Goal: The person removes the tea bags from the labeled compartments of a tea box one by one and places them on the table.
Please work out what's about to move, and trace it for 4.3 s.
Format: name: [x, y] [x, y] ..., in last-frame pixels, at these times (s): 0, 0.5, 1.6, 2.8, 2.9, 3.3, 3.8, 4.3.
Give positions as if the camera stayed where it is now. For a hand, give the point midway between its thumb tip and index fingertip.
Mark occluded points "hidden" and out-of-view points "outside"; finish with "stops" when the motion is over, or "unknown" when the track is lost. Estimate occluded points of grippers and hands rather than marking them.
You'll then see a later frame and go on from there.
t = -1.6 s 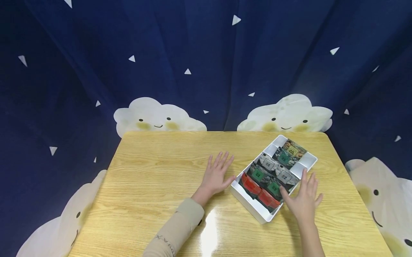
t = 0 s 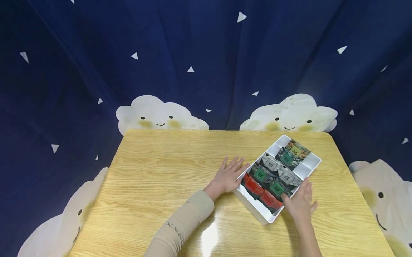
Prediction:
white compartment tea box: [277, 177] [273, 176] [259, 174] [249, 173] stops
left hand: [247, 170] [243, 171] [232, 179] [227, 184] [227, 183] [226, 168] [231, 163] [231, 163]

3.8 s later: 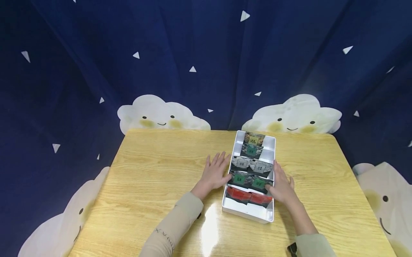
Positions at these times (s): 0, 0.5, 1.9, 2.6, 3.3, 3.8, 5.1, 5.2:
white compartment tea box: [250, 174] [251, 175] [239, 175] [237, 178] stops
left hand: [233, 164] [233, 164] [219, 168] [216, 172] [216, 175] [216, 175] [231, 201] [231, 200]
right hand: [272, 172] [272, 172] [259, 171] [256, 174] [256, 177] unknown

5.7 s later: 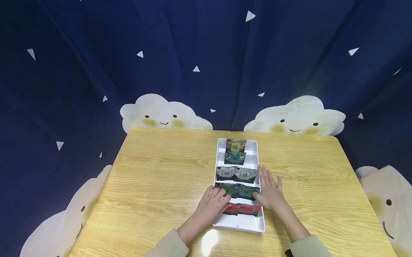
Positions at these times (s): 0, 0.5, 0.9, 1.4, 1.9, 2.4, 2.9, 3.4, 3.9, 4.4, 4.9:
red tea bag: [231, 209] [232, 208] [231, 207] [229, 198] [215, 174] [201, 163] [204, 165] stops
left hand: [232, 201] [231, 201] [229, 200] [227, 190] [212, 168] [200, 158] [202, 158] [206, 160] [208, 160] [209, 159] [207, 156]

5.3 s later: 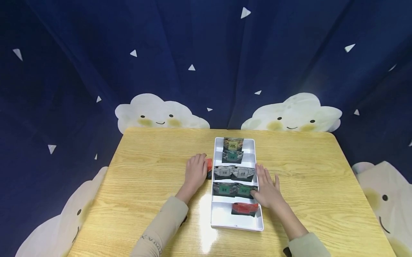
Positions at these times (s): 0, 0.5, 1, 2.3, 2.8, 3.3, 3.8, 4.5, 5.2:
red tea bag: [245, 209] [245, 209] [245, 209] [246, 209] [244, 208] [244, 203] [236, 190] [205, 169] [184, 169]
left hand: [208, 158] [224, 170] [244, 192] [246, 203] [244, 202] [242, 197] [234, 185] [203, 165] [183, 164]

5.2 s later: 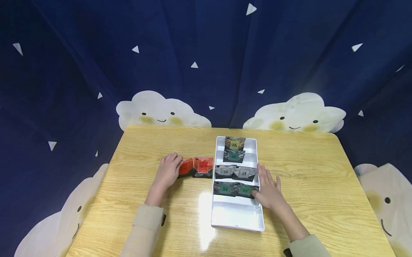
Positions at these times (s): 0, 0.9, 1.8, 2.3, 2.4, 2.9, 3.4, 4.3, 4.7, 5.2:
left hand: [185, 163] [183, 157] [186, 157] [185, 157] [186, 157] [185, 156] [190, 154] [220, 169] [230, 178] [233, 180]

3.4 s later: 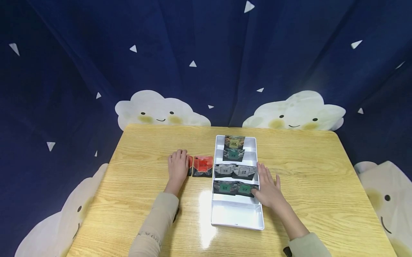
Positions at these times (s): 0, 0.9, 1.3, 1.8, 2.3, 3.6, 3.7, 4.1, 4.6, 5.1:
green tea bag: [225, 187] [225, 187] [225, 187] [225, 187] [229, 189] [230, 181] [230, 179] [222, 173] [207, 171] [200, 179]
left hand: [189, 154] [220, 168] [230, 177] [233, 179] [233, 181] [229, 175] [228, 174] [219, 166] [206, 164] [201, 171]

